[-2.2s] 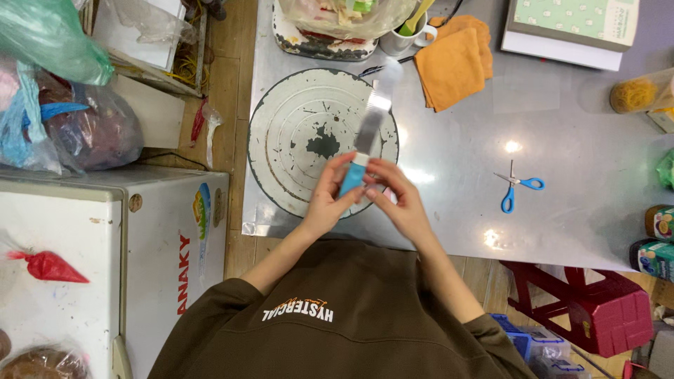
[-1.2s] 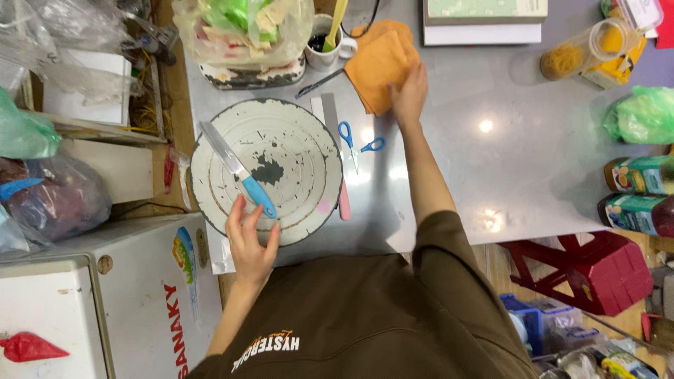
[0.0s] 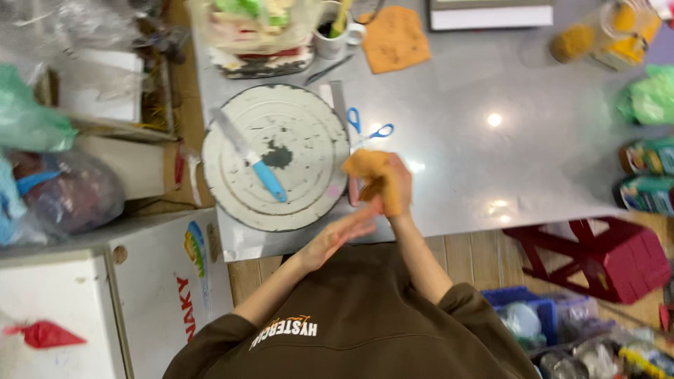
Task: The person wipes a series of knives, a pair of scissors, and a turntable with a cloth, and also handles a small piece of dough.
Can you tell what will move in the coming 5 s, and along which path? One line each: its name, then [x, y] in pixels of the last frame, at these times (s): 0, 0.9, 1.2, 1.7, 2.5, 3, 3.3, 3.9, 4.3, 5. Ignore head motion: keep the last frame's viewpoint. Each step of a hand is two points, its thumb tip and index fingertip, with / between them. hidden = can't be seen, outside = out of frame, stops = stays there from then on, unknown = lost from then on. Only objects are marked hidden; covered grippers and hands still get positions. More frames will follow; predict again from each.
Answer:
blue-handled scissors: [363, 137] [363, 137] [363, 137] [363, 137] [363, 137] [363, 137] [363, 137] [363, 137] [354, 139] [444, 114]
orange wiping cloth: [375, 176] [616, 117] [565, 142] [626, 89] [560, 157] [560, 127] [480, 199] [494, 120] [410, 99] [570, 197]
left hand: [332, 236]/[374, 207] [471, 164]/[469, 154] [531, 145]/[527, 139] [529, 161]/[520, 149] [508, 182]/[507, 168] [489, 188]/[483, 169] [486, 187]/[486, 170] [401, 170]/[394, 151] [353, 145]/[352, 136] [447, 147]/[441, 124]
right hand: [389, 161]/[378, 157] [578, 109]/[602, 99] [501, 136]/[515, 117] [575, 99]/[588, 84] [510, 163]/[504, 148] [495, 131]/[497, 114] [443, 222]/[429, 210] [468, 113]/[460, 113] [389, 105]/[389, 70] [514, 193]/[518, 171]

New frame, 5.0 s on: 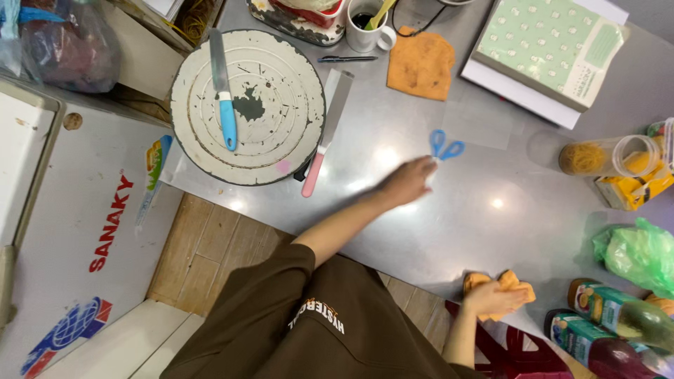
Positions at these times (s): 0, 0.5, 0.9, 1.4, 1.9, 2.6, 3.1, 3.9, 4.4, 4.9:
blue-handled scissors: [438, 157] [466, 160] stops
orange wiping cloth: [499, 292] [375, 134] [383, 218] [392, 272] [354, 132] [281, 195] [237, 183] [368, 204] [350, 138] [473, 286]
pink-handled spatula: [326, 135] [331, 126] [339, 140] [435, 175] [441, 163] stops
black-handled long knife: [321, 124] [326, 116] [328, 130] [423, 158] [431, 145] stops
left hand: [428, 191]/[433, 166] [323, 168]/[317, 146] [340, 190]/[332, 166] [436, 226]/[432, 193] [388, 248]/[388, 236] [185, 258]/[187, 252] [182, 234]/[185, 226] [308, 195]/[315, 186] [313, 182]/[320, 170] [338, 206]/[344, 203]
right hand: [463, 265]/[477, 247] [360, 131]/[361, 107] [377, 232]/[365, 209] [380, 277]/[376, 259] [341, 125]/[340, 102] [265, 194]/[263, 177] [228, 203]/[206, 192] [351, 212]/[351, 188] [326, 147]/[321, 130] [468, 289]/[479, 271]

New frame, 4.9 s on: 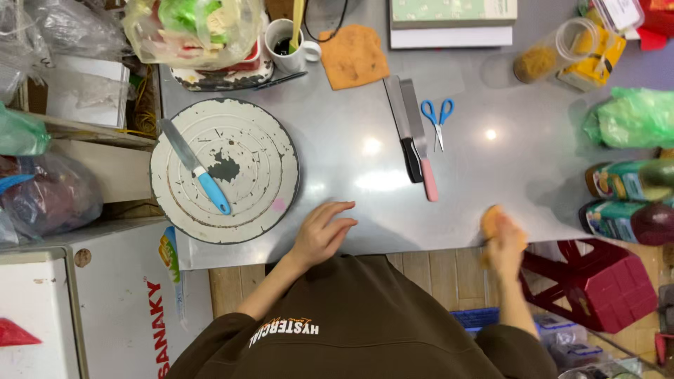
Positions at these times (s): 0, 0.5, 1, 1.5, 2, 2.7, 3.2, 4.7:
blue-handled scissors: [437, 124] [437, 124] [443, 130] [405, 157] [358, 226] [338, 254] [317, 243] [321, 269]
orange wiping cloth: [499, 232] [481, 161] [446, 159] [417, 182] [380, 192] [361, 200] [347, 204] [375, 187]
left hand: [347, 229]/[351, 224] [366, 239]/[370, 234] [368, 231]/[371, 226] [372, 211]/[373, 193] [361, 212]/[357, 229] [352, 216]/[345, 231] [331, 207]/[334, 216] [343, 214]/[333, 225]
right hand: [496, 237]/[497, 216] [466, 155]/[473, 130] [432, 146]/[446, 134] [412, 181]/[420, 164] [380, 178]/[372, 160] [362, 177]/[361, 169] [344, 192]/[344, 176] [381, 183]/[375, 155]

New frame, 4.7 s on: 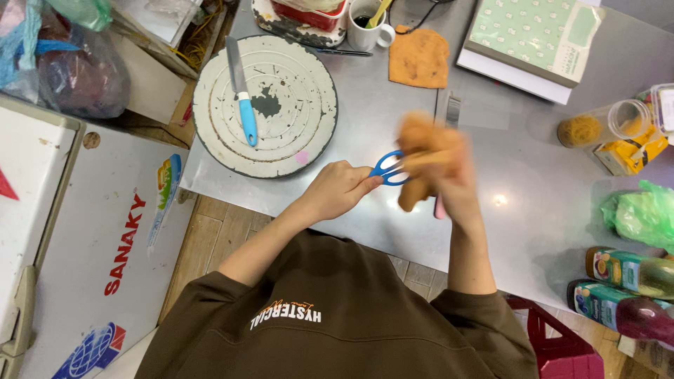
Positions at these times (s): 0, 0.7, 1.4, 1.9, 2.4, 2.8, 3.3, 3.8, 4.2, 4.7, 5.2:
blue-handled spatula knife: [241, 91] [241, 91] [241, 91] [241, 91] [239, 94] [315, 108] [410, 150] [441, 178] [430, 181] [459, 195] [424, 183]
blue-handled scissors: [381, 172] [411, 164] [414, 172] [454, 158] [469, 175] stops
orange wiping cloth: [425, 156] [429, 168] [499, 215] [499, 215] [499, 215] [492, 214] [349, 157] [353, 161] [357, 163] [373, 169] [372, 202]
left hand: [378, 179]/[362, 188] [389, 180]/[383, 187] [386, 196]/[399, 190] [363, 181]/[362, 164] [257, 132]/[242, 118] [316, 165]/[317, 148] [370, 204]/[383, 181] [352, 192]/[340, 176] [349, 164]/[343, 163] [353, 141]/[360, 152] [391, 197]/[387, 178]
right hand: [427, 161]/[431, 134] [432, 161]/[450, 158] [442, 196]/[463, 172] [444, 165]/[459, 150] [474, 174]/[494, 161] [486, 209]/[503, 202] [433, 174]/[420, 153] [444, 177]/[444, 175] [431, 183]/[430, 179] [462, 193]/[465, 191] [409, 186]/[414, 181]

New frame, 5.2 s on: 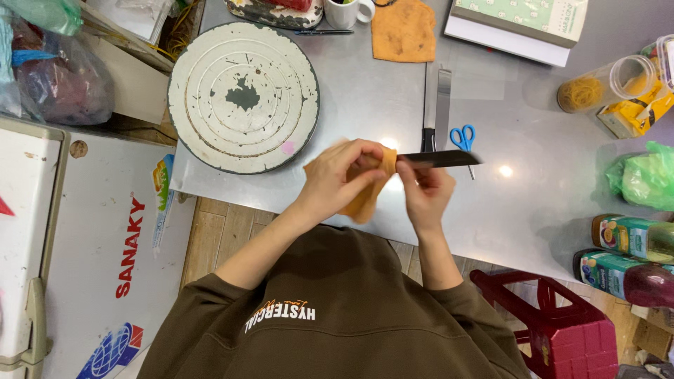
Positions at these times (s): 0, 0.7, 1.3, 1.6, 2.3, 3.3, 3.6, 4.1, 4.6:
blue-handled spatula knife: [413, 160] [460, 169] [397, 155] [362, 148] [335, 138] [333, 153] [349, 160] [359, 156] [264, 130]
orange wiping cloth: [361, 184] [388, 227] [378, 157] [368, 165] [346, 138] [322, 114] [288, 97] [265, 117] [306, 123]
left hand: [380, 177]/[375, 158] [402, 212]/[411, 196] [365, 180]/[393, 174] [369, 163]/[376, 154] [354, 150]/[327, 131] [331, 131]/[323, 98] [283, 91]/[268, 56] [242, 121]/[231, 109] [319, 158]/[324, 140]
right hand: [400, 165]/[404, 159] [468, 169]/[469, 164] [400, 151]/[406, 151] [397, 162]/[400, 152] [352, 180]/[352, 185] [361, 194]/[371, 200] [381, 199]/[378, 210] [387, 188]/[378, 202] [319, 166]/[318, 166]

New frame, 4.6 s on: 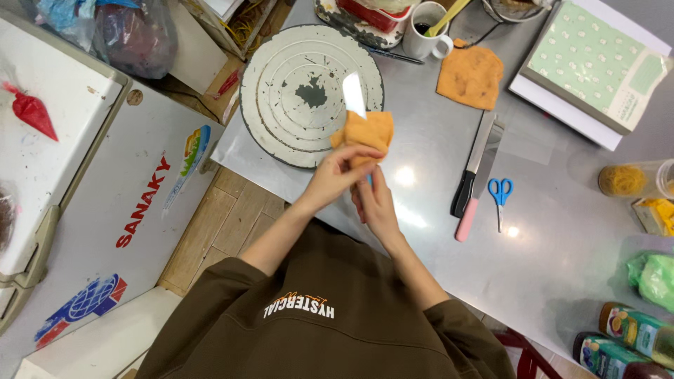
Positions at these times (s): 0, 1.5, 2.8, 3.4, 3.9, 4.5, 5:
blue-handled spatula knife: [362, 137] [499, 193] stops
orange wiping cloth: [364, 135] [381, 202] [437, 187] [410, 203] [462, 215] [299, 59] [320, 130]
left hand: [367, 171]/[376, 155] [409, 199]/[408, 148] [417, 191]/[424, 143] [413, 196]/[404, 187] [383, 203]/[381, 186] [188, 97]/[193, 83] [248, 147]/[246, 146]
right hand: [362, 178]/[360, 178] [396, 193]/[385, 184] [454, 202]/[452, 185] [431, 211]/[432, 204] [543, 192]/[542, 194] [448, 85]/[434, 79] [403, 131]/[400, 131]

